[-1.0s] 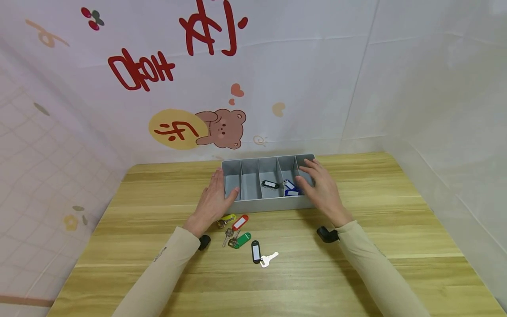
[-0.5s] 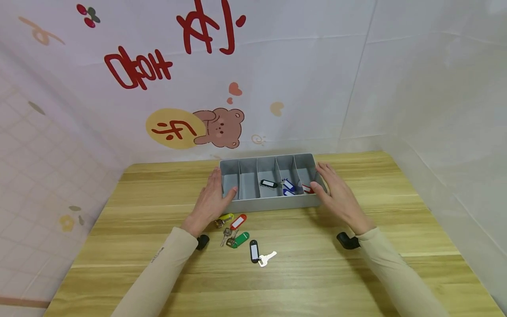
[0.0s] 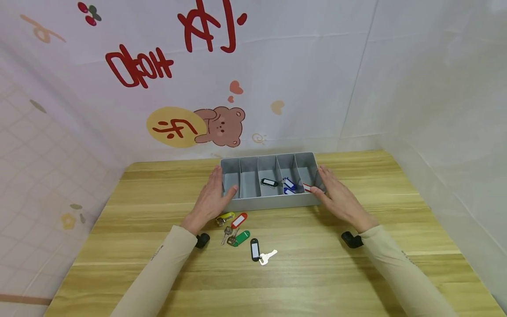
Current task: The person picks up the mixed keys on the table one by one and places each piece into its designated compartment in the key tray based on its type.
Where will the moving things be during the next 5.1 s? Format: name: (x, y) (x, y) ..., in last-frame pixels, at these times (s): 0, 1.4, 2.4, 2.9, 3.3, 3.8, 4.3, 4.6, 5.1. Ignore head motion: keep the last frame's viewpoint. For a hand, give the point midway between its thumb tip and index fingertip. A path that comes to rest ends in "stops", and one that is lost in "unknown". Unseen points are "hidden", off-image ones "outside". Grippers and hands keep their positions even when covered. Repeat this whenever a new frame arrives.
left hand: (228, 177) (209, 203) (215, 218) (216, 220) (216, 220) (217, 221) (215, 221) (215, 219) (217, 215)

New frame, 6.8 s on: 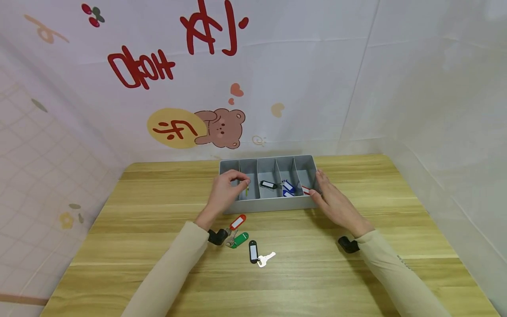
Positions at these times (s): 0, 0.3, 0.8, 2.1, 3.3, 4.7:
left hand: (249, 182) (250, 182) (251, 176) (256, 226) (259, 262) (256, 263)

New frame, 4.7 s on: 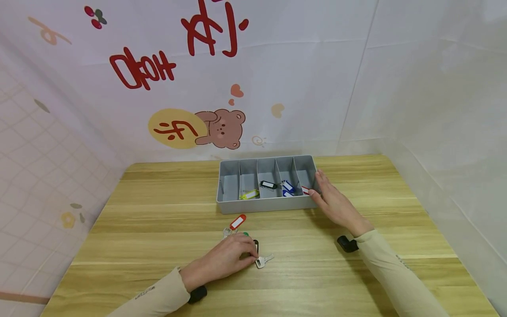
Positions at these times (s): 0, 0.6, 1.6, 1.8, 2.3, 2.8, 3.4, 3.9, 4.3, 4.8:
key with black tag: (260, 256) (258, 252) (264, 226) (264, 220) (270, 200) (272, 185) (272, 187) (271, 188) (269, 195) (269, 195)
left hand: (256, 262) (258, 251) (266, 223) (267, 217) (273, 194) (275, 177) (274, 178) (273, 180) (271, 175) (267, 174)

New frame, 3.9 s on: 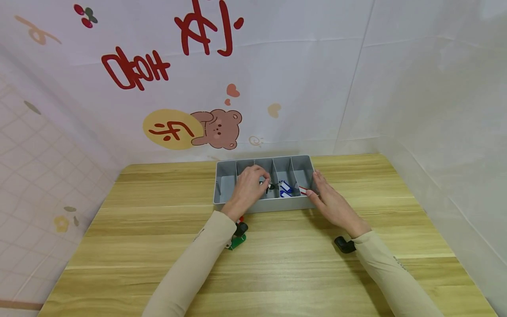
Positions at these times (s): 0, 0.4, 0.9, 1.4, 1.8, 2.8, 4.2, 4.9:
left hand: (270, 181) (269, 175) (264, 175) (257, 191) (249, 205) (240, 242) (231, 249) (231, 252)

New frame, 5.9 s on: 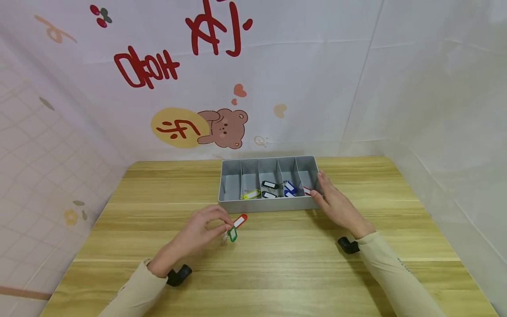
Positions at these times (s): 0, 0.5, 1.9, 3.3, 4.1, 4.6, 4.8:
key with green tag: (232, 233) (231, 222) (227, 185) (235, 197) stops
left hand: (231, 230) (229, 217) (226, 179) (220, 180) (217, 196) (217, 204) (218, 207)

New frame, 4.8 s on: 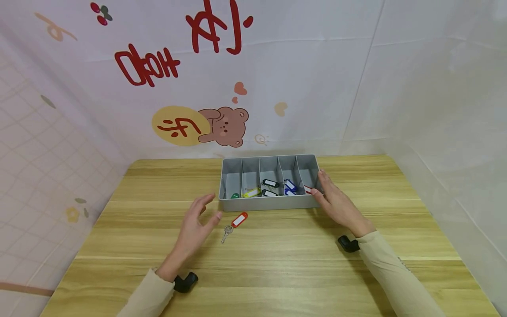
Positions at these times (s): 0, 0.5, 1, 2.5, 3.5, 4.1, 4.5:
key with red tag: (235, 225) (235, 225) (235, 225) (237, 223) (235, 223) (250, 213) (273, 202)
left hand: (218, 205) (224, 215) (231, 220) (233, 229) (233, 220) (250, 208) (273, 195)

